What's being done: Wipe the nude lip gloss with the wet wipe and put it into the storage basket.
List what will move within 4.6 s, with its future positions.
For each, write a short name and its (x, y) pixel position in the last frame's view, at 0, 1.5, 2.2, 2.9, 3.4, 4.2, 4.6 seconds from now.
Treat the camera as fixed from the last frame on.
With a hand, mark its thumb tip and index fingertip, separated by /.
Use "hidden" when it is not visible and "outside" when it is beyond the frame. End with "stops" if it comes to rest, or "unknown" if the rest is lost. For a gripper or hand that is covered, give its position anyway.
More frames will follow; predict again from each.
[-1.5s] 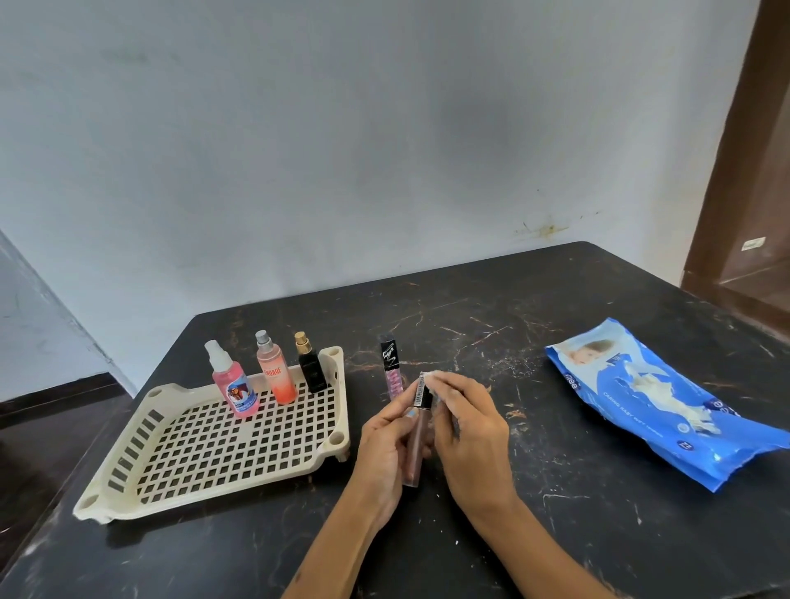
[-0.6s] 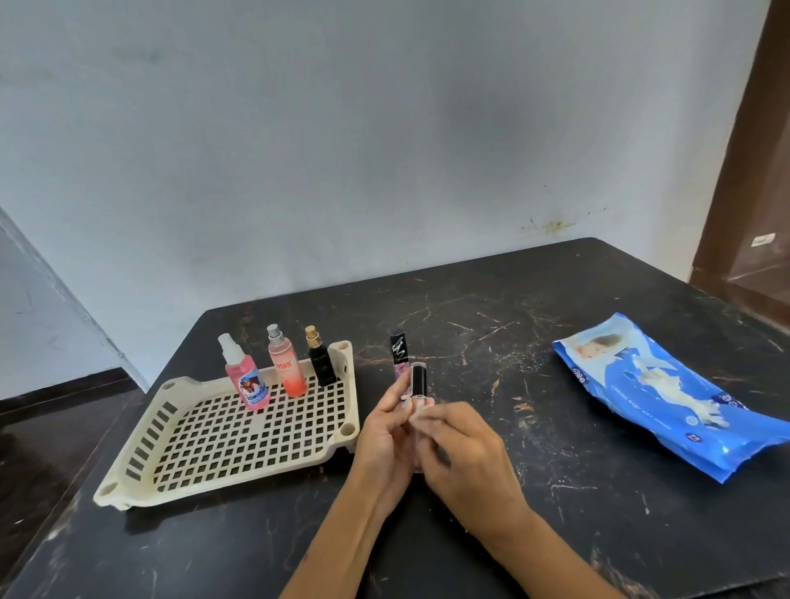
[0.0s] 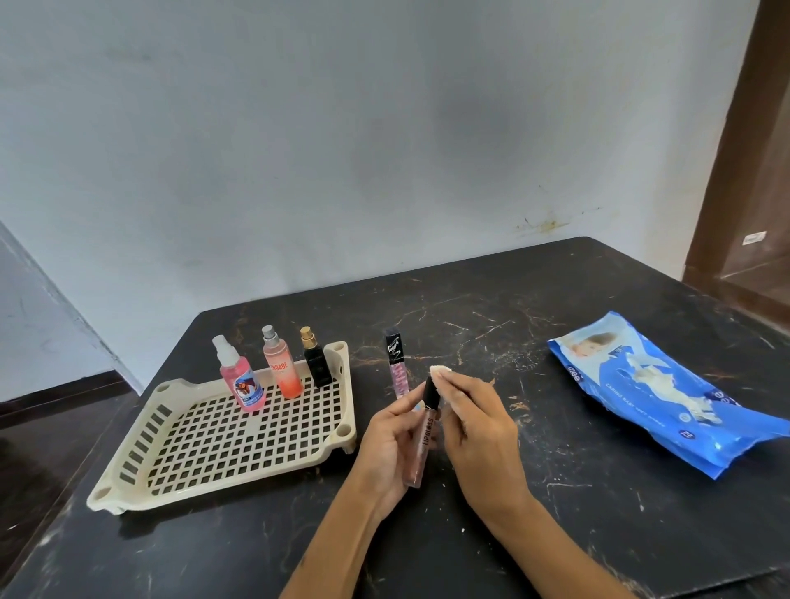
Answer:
nude lip gloss with silver cap: (422, 433) (427, 441) (410, 422) (410, 422) (418, 433) (406, 417) (344, 399)
small wadded white wet wipe: (438, 369) (453, 384) (437, 397) (421, 410) (441, 379) (410, 438) (393, 470)
left hand: (426, 410)/(445, 382) (433, 413)/(457, 405) (411, 396)/(427, 401) (412, 396)/(423, 391) (424, 400)/(444, 400) (403, 394)/(422, 400) (350, 376)/(341, 350)
right hand: (446, 395)/(436, 369) (465, 398)/(451, 376) (407, 475)/(402, 474) (420, 430)/(410, 418) (446, 404)/(437, 381) (411, 475)/(401, 474) (400, 493)/(390, 498)

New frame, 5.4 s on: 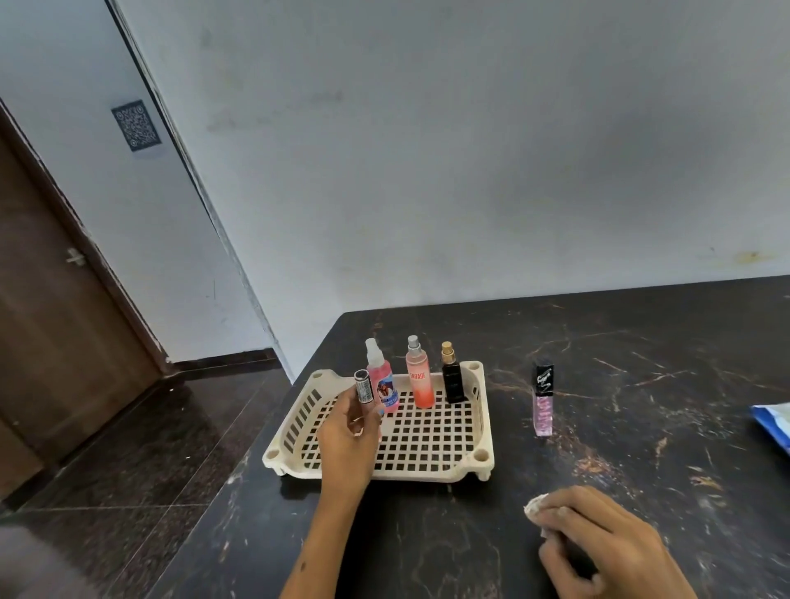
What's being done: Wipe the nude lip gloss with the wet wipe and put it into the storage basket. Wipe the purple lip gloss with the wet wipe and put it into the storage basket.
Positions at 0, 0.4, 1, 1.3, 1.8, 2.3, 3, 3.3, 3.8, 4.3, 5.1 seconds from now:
purple lip gloss with black cap: (543, 400) (543, 400) (543, 400) (542, 386) (558, 436) (562, 437) (565, 461) (563, 457) (563, 448) stops
small wadded white wet wipe: (536, 506) (534, 506) (536, 505) (542, 500) (596, 451) (586, 434) (574, 412) (574, 411) (574, 402) (581, 403) (581, 402)
left hand: (377, 406)/(371, 388) (378, 408)/(356, 383) (468, 378)/(459, 350) (575, 370)/(552, 335) (547, 382)/(554, 366) (545, 410)/(577, 408) (553, 429)/(572, 410) (554, 429)/(578, 409) (556, 420)/(581, 401) (561, 419)/(590, 403) (558, 416)/(574, 401)
right hand: (550, 532)/(532, 533) (550, 536)/(530, 533) (546, 535)/(531, 529) (556, 530)/(537, 518) (554, 488)/(576, 453) (561, 486)/(567, 475) (589, 437)/(577, 411) (589, 435)/(574, 409) (583, 425)/(571, 403) (591, 425)/(578, 402) (589, 425)/(578, 401)

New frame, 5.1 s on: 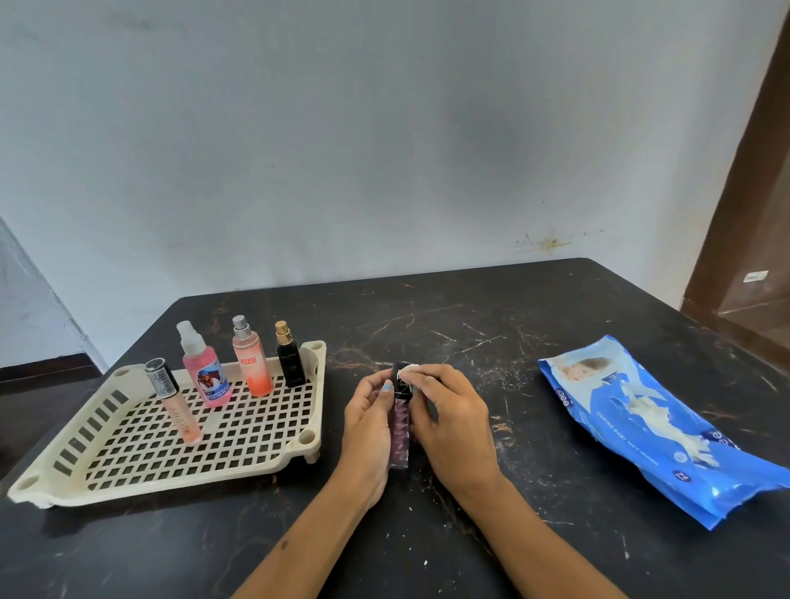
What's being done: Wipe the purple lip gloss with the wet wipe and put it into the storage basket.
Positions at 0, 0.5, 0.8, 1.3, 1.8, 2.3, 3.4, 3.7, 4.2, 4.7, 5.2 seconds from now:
right hand: (413, 392)/(404, 370) (426, 380)/(418, 360) (417, 385)/(408, 366) (422, 382)/(413, 365) (423, 384)/(417, 369) (431, 381)/(420, 359) (429, 380)/(421, 363) (422, 384)/(416, 361) (425, 385)/(416, 373) (419, 391)/(409, 374) (424, 380)/(415, 364)

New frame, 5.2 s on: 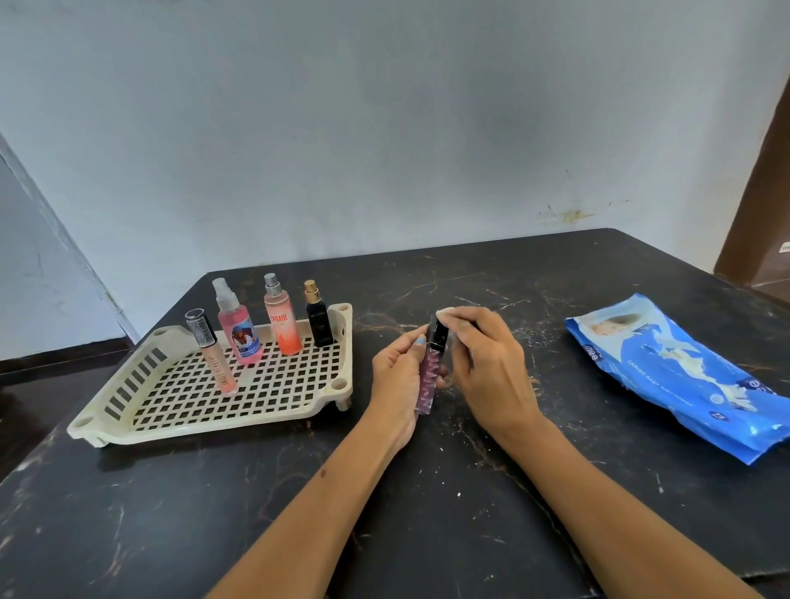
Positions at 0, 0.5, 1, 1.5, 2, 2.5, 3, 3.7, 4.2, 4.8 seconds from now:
small wadded white wet wipe: (443, 314) (447, 317) (441, 329) (437, 328) (452, 305) (443, 318) (444, 324) (447, 325) (445, 324) (436, 336)
left hand: (422, 338)/(436, 326) (421, 341)/(435, 327) (417, 345)/(432, 326) (418, 344)/(438, 325) (435, 338)/(439, 326) (440, 342)/(439, 323) (429, 337)/(439, 327) (422, 341)/(440, 324) (434, 332)/(450, 333) (430, 333)/(435, 335)
right hand: (453, 330)/(443, 316) (456, 337)/(446, 320) (454, 336)/(441, 329) (451, 337)/(440, 328) (465, 321)/(454, 305) (452, 331)/(443, 320) (456, 334)/(443, 326) (461, 336)/(450, 323) (456, 338)/(447, 324) (447, 345)/(436, 332)

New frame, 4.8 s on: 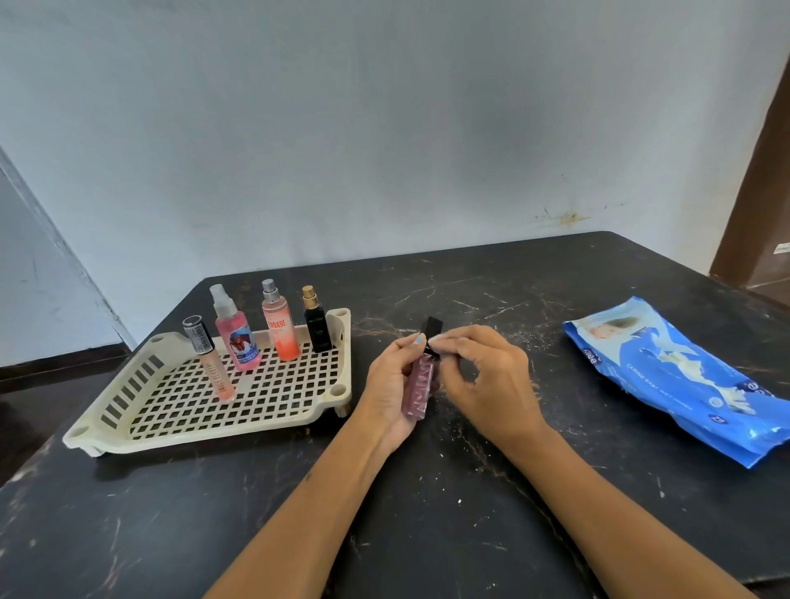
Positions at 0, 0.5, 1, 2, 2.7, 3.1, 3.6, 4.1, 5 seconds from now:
small wadded white wet wipe: (434, 341) (427, 347) (422, 344) (424, 339) (421, 344) (420, 350) (418, 352) stops
left hand: (428, 338)/(434, 340) (422, 340)/(433, 339) (413, 345)/(427, 332) (414, 335)/(437, 336) (417, 344)/(432, 342) stops
right hand: (446, 350)/(435, 337) (439, 356)/(428, 348) (437, 359)/(422, 347) (436, 354)/(423, 340) (432, 360)/(419, 348) (435, 360)/(420, 348) (434, 363)/(418, 353) (433, 358)/(419, 352) (432, 365)/(416, 359)

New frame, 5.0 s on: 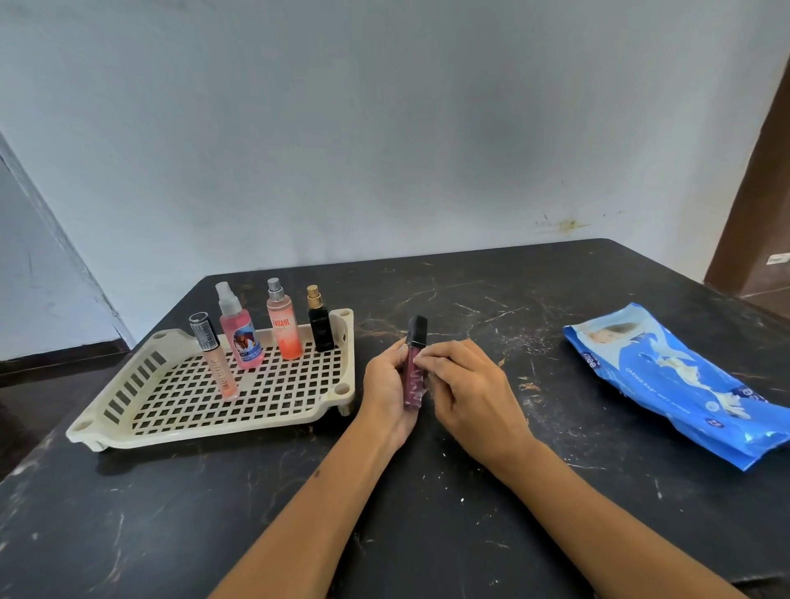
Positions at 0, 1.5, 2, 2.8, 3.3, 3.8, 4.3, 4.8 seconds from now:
small wadded white wet wipe: (421, 357) (422, 372) (420, 375) (417, 383) (411, 384) (418, 385) (408, 394) (414, 393)
right hand: (435, 366)/(419, 360) (436, 376)/(421, 374) (433, 375)/(418, 373) (429, 384)/(414, 387) (427, 391)/(408, 385) (432, 389)/(416, 388) (422, 401)/(404, 397) (425, 397)/(412, 397)

